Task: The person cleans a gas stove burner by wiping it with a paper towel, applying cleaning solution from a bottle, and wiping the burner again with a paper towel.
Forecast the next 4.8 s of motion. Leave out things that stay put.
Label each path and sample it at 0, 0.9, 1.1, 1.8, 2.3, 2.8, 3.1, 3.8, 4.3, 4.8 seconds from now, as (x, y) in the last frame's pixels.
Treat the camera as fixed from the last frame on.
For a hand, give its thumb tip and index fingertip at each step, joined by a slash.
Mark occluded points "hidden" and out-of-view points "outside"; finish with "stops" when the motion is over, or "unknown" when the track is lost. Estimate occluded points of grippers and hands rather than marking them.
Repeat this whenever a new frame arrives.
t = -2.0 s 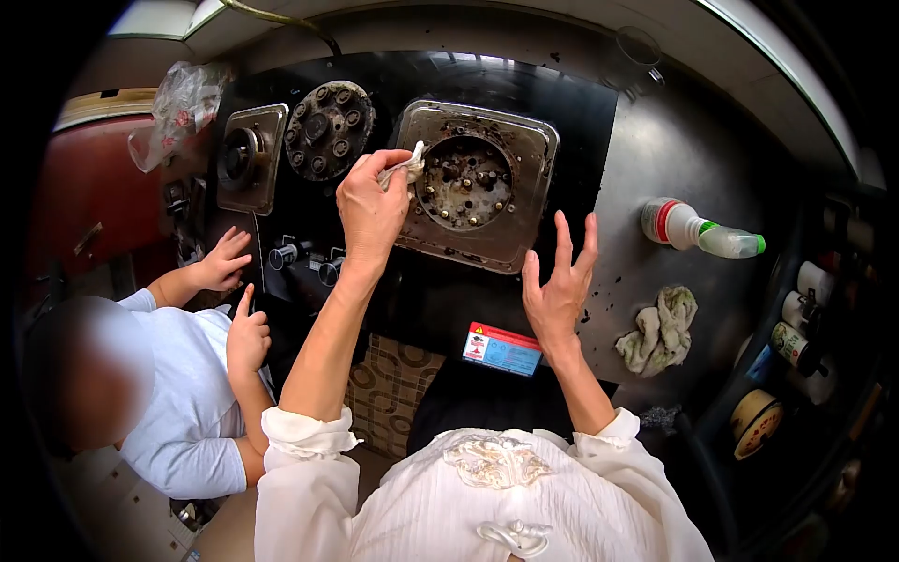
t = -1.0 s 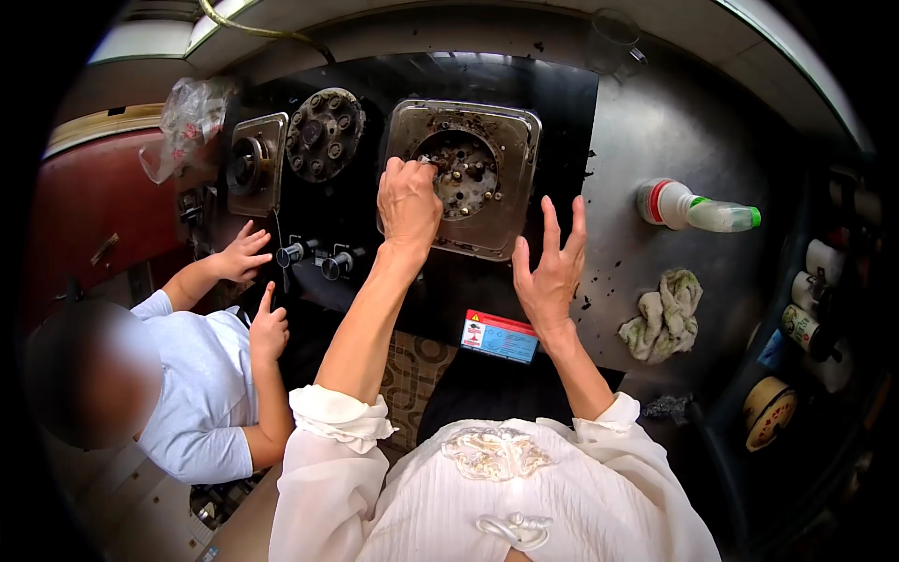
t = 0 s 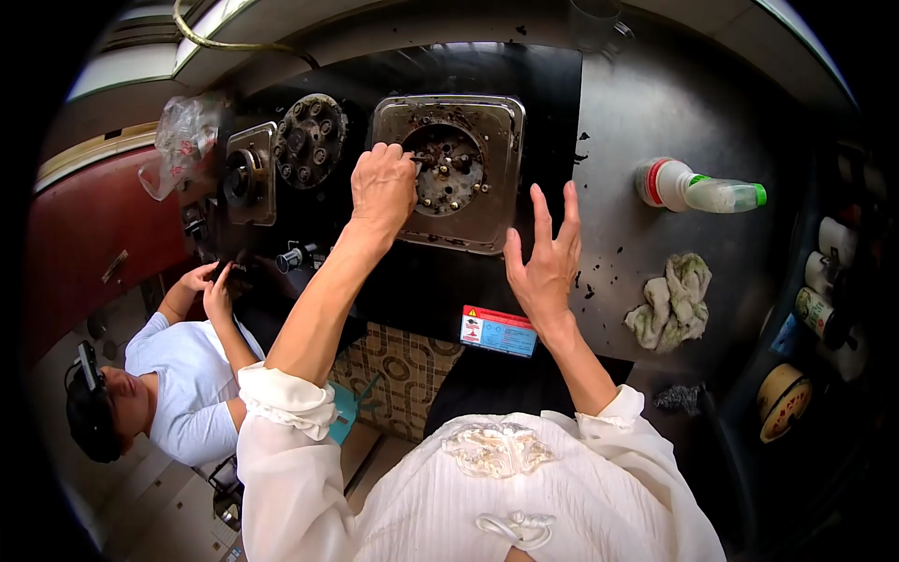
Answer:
crumpled white paper towel: (413, 160) (417, 177) (422, 174) (428, 179) (414, 159) (433, 182) (420, 173) (448, 185) (459, 196) (442, 181)
left hand: (407, 176)/(408, 171) (411, 185)/(411, 171) (418, 179)/(411, 164) (418, 187)/(414, 179) (405, 184)/(413, 175) (413, 195)/(421, 185) (408, 190)/(417, 177) (421, 192)/(433, 185) (435, 213)/(444, 210) (418, 200)/(429, 187)

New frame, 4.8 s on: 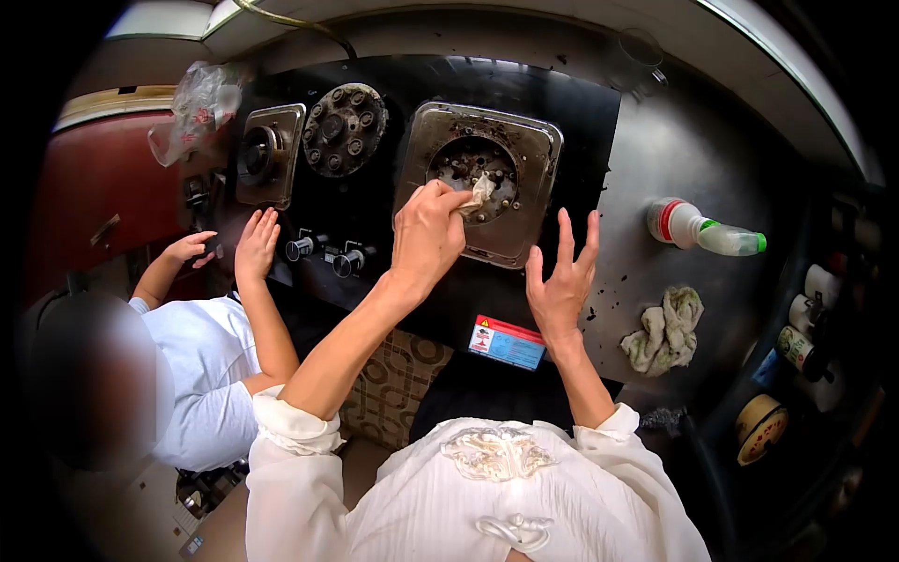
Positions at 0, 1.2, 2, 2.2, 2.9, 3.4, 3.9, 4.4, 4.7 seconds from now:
crumpled white paper towel: (479, 192) (484, 141) (491, 155) (450, 126) (482, 236) (471, 243) (497, 215) (452, 146) (444, 157)
left hand: (453, 208)/(465, 196) (462, 155)/(464, 154) (469, 166)/(473, 160) (435, 139)/(434, 137) (456, 248)/(453, 245) (465, 234)/(473, 222) (460, 242)/(466, 230) (412, 235)/(413, 227) (414, 237)/(413, 229)
right hand: (536, 250)/(564, 210) (537, 251)/(564, 209) (537, 250)/(565, 209) (538, 251)/(566, 210) (522, 226)/(520, 220) (476, 266)/(481, 243) (501, 210)/(507, 189) (456, 153)/(458, 146) (460, 164)/(447, 154)

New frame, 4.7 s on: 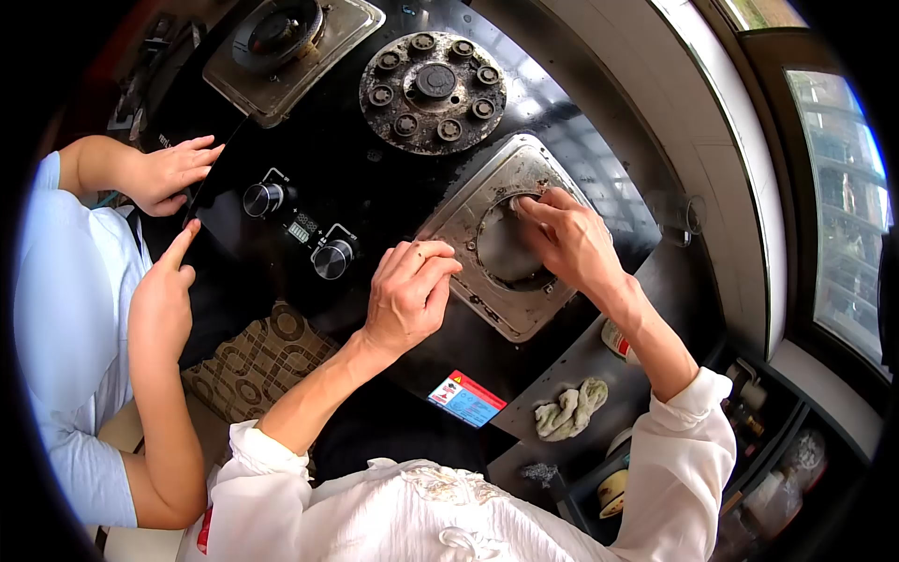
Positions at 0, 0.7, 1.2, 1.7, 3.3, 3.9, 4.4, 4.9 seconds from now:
crumpled white paper towel: (518, 205) (529, 229) (518, 208) (532, 225) (523, 235) (533, 207) (520, 228) (526, 212)
right hand: (532, 225)/(524, 205) (546, 233)/(540, 226) (536, 219)/(535, 218) (547, 238)/(553, 236) (532, 236)/(535, 233) (534, 219)/(543, 211) (527, 237)/(527, 217) (531, 233)/(541, 215)

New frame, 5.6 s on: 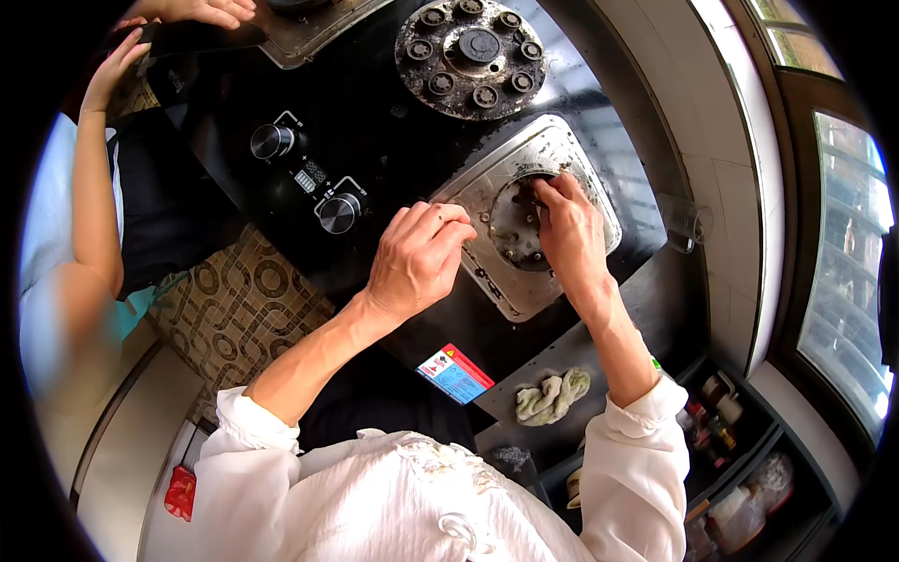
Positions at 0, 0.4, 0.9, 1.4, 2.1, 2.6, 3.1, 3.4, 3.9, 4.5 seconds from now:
crumpled white paper towel: (544, 202) (543, 207) (552, 197) (539, 213) (538, 216) (569, 258) (534, 266) (494, 240) (546, 201) (523, 211)
left hand: (456, 238)/(465, 238) (455, 237)/(464, 236) (456, 237)/(465, 236) (454, 238)/(467, 235) (456, 237)/(472, 237) (460, 244)/(472, 234) (543, 278)/(524, 220) (509, 241)/(501, 225) (527, 202)/(548, 192) (509, 215)/(517, 206)
right hand: (548, 213)/(535, 184) (552, 217)/(539, 195) (556, 206)/(552, 184) (543, 222)/(541, 206) (548, 231)/(538, 219) (562, 288)/(559, 269) (544, 278)/(555, 263) (493, 262)/(502, 246) (526, 292)/(537, 274) (523, 291)/(537, 278)

